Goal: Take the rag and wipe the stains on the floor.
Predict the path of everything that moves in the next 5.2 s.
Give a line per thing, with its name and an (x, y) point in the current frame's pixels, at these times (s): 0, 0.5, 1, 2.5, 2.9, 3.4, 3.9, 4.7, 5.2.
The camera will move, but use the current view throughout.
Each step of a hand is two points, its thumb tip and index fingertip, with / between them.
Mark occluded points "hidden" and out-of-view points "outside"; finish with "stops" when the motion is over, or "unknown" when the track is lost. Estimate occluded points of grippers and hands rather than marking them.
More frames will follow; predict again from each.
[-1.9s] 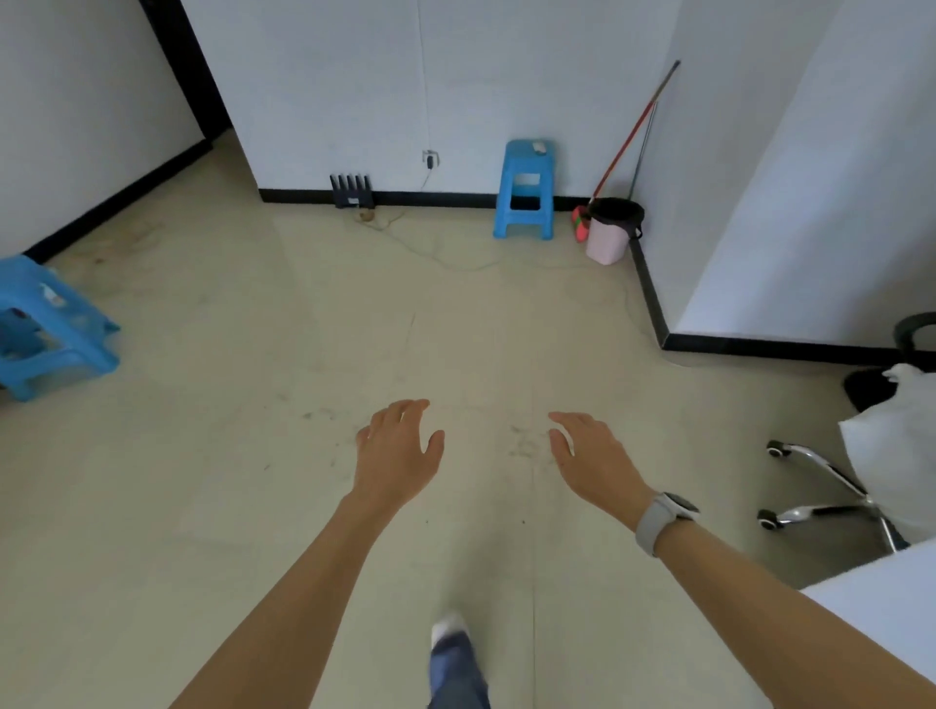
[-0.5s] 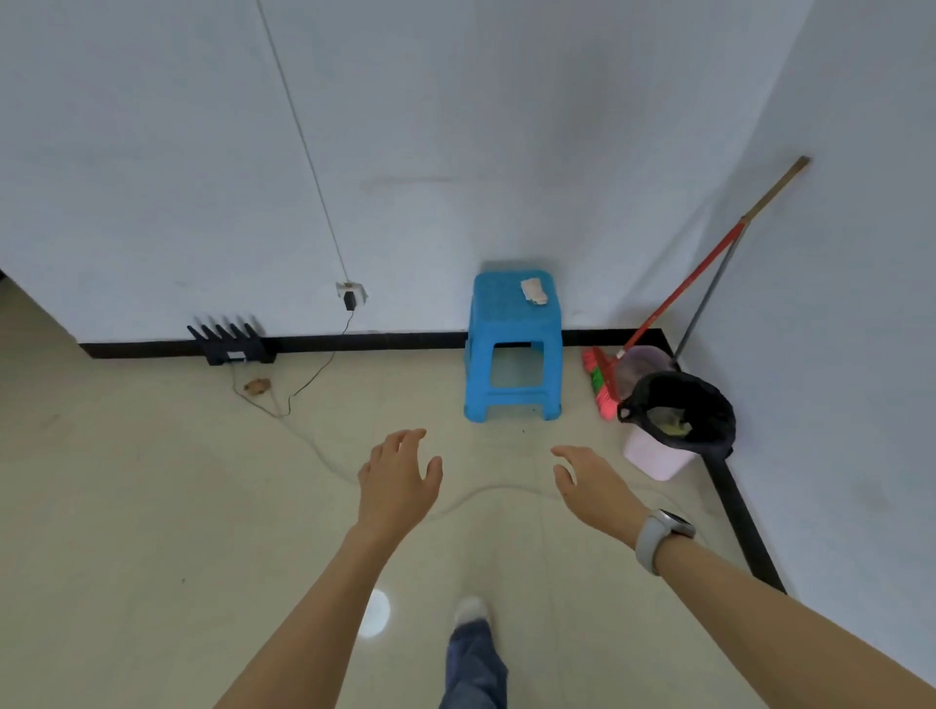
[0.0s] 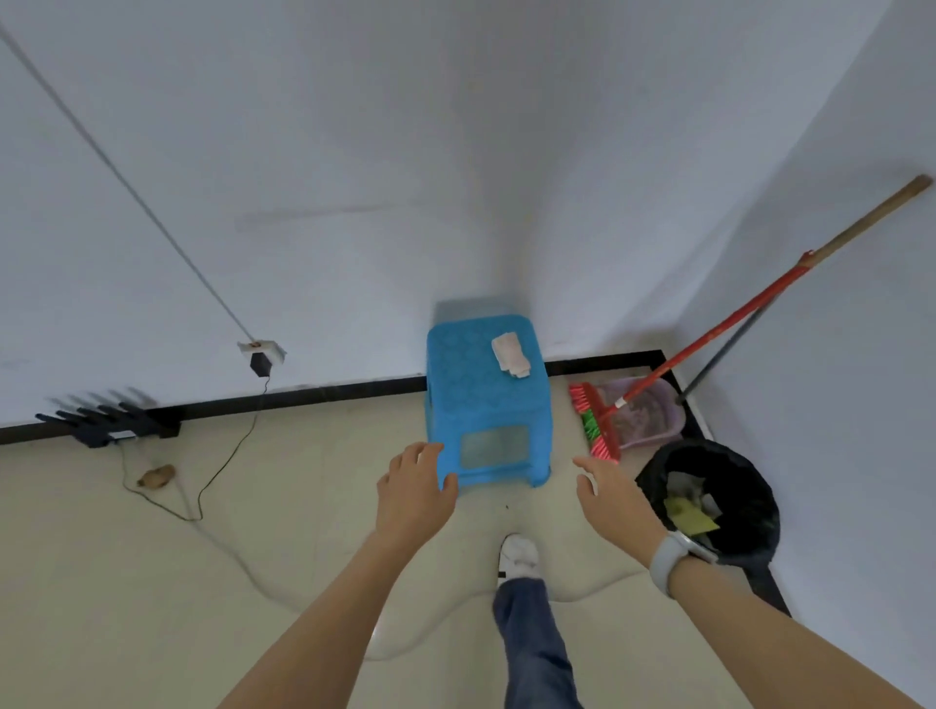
small white rag: (510, 354) (510, 354) (523, 378) hidden hidden hidden hidden hidden hidden
left hand: (450, 469)/(437, 439) (481, 386)/(471, 366) (472, 400)/(469, 381) unknown
right hand: (582, 479)/(575, 460) (517, 363)/(521, 348) (525, 383)/(523, 384) unknown

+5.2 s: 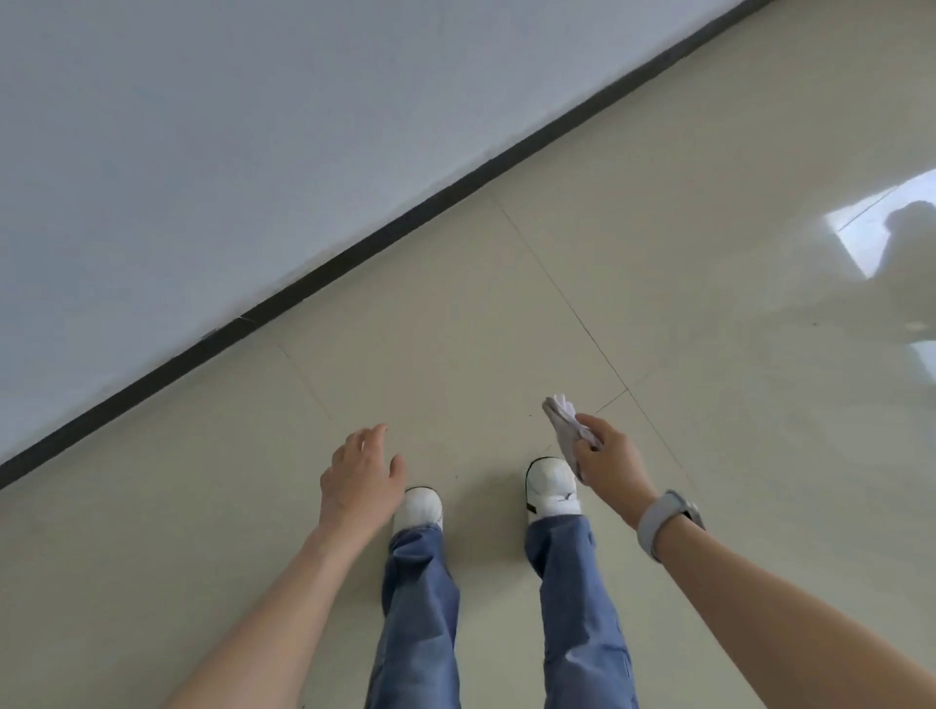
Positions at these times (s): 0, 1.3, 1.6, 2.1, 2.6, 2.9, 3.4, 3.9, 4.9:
small white rag: (567, 430) (458, 293) (385, 426) (391, 471) (324, 444) (350, 448) (459, 451) (489, 448) (609, 261)
left hand: (391, 452)/(376, 421) (377, 417)/(352, 404) (339, 442)/(323, 431) (331, 477)/(311, 469) (321, 511)/(305, 506) (329, 516)/(311, 513) (390, 464)/(371, 453) (425, 427)/(408, 419) (505, 345)/(472, 305)
right hand: (582, 440)/(573, 416) (463, 313)/(463, 285) (408, 421)/(386, 425) (415, 459)/(391, 467) (349, 436)/(321, 440) (372, 436)/(348, 449) (473, 433)/(456, 451) (512, 434)/(490, 449) (606, 284)/(612, 254)

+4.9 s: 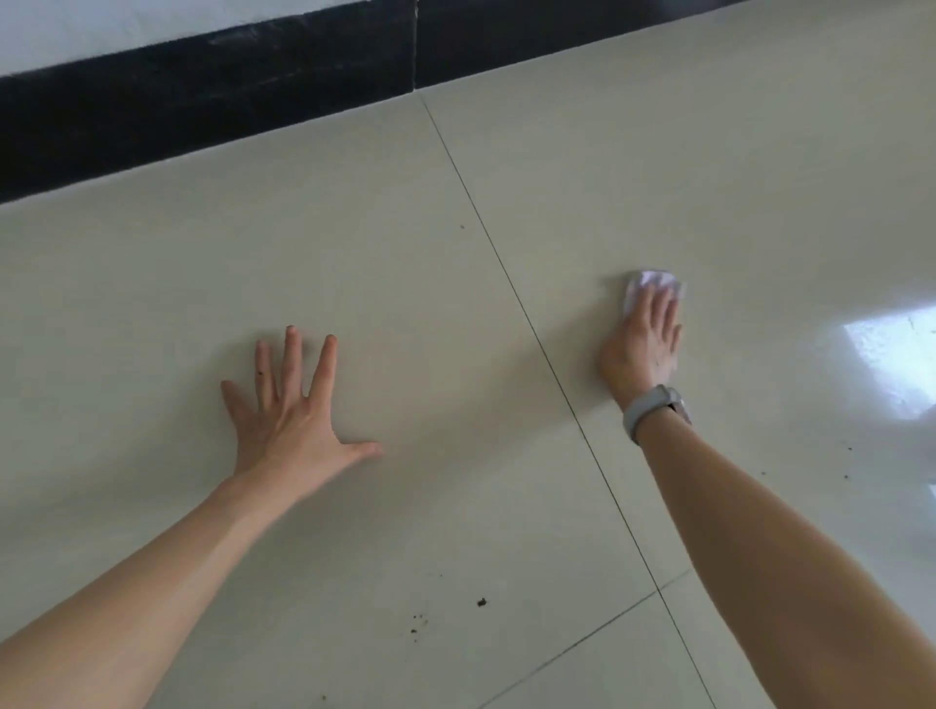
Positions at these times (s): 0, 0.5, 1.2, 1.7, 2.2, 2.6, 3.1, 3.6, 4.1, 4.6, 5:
small white rag: (652, 291) (534, 179) (185, 287) (47, 318) outside outside outside outside outside outside outside
left hand: (387, 439)/(325, 331) (312, 412)/(233, 313) (71, 417)/(54, 362) outside outside outside outside outside outside outside outside
right hand: (637, 339)/(658, 278) (522, 227)/(536, 162) (227, 338)/(177, 271) (57, 373)/(44, 301) outside outside outside outside outside outside outside

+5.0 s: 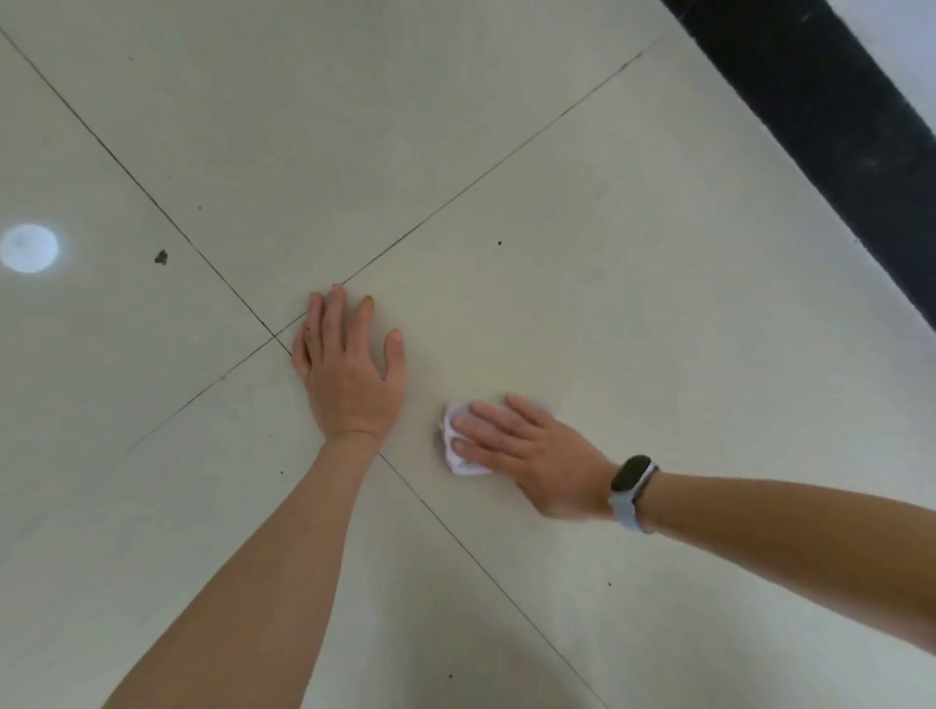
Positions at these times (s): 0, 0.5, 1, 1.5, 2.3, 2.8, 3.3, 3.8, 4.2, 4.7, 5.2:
small white rag: (468, 439) (557, 619) (654, 666) outside outside outside outside outside outside outside outside
left hand: (389, 330)/(362, 304) (515, 464)/(499, 418) (688, 556)/(662, 498) outside outside outside outside unknown
right hand: (521, 465)/(455, 443) (608, 651)/(540, 627) (699, 706)/(648, 654) outside outside outside outside outside outside outside outside

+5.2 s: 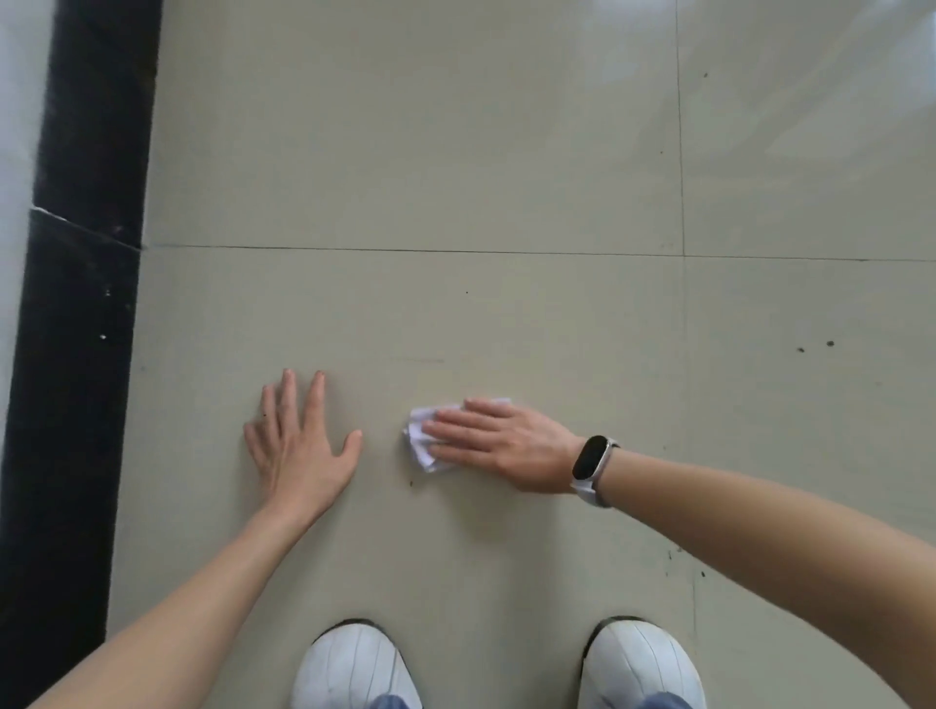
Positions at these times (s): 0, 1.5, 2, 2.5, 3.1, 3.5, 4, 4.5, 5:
small white rag: (436, 436) (615, 148) (439, 84) (457, 119) (532, 208) (481, 435) hidden hidden hidden
left hand: (355, 431)/(312, 372) (406, 285)/(322, 214) (369, 303)/(318, 214) (368, 302)/(278, 211) (366, 305)/(281, 215) (419, 432)/(385, 362) unknown
right hand: (487, 431)/(440, 431) (621, 207)/(610, 128) (480, 140)/(433, 72) (522, 155)/(455, 106) (571, 258)/(527, 195) (540, 463)/(484, 441) unknown

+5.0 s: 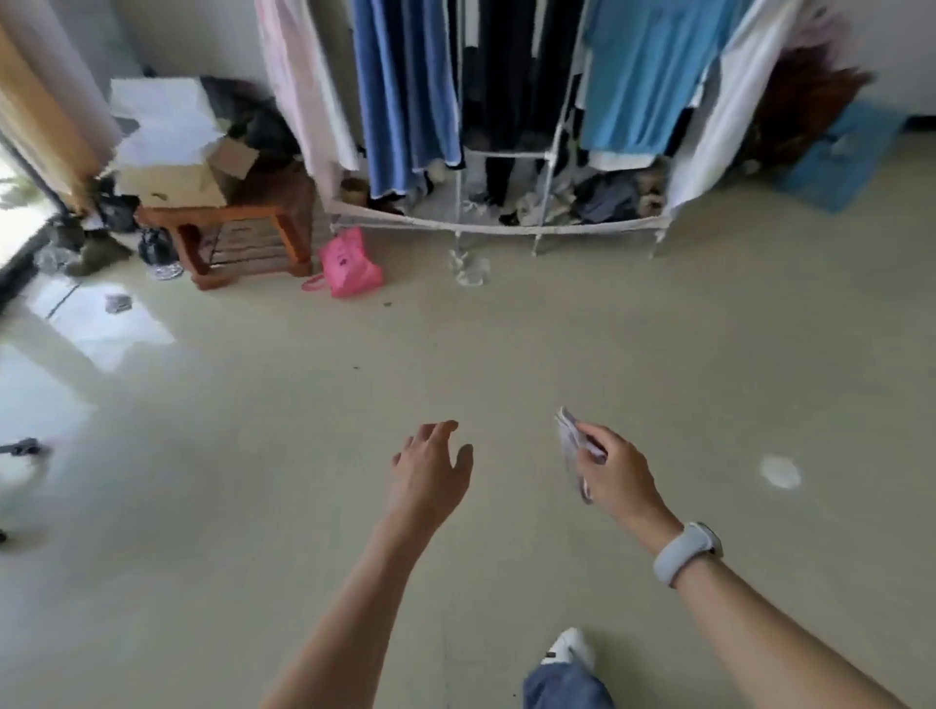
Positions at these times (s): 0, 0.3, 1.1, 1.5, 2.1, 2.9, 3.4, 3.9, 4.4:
small white rag: (576, 450) (863, 430) outside outside outside outside outside outside outside
left hand: (465, 441)/(452, 417) (767, 364)/(750, 347) outside outside outside outside outside outside outside
right hand: (578, 445)/(566, 423) (866, 418)/(852, 402) outside outside outside outside outside outside outside

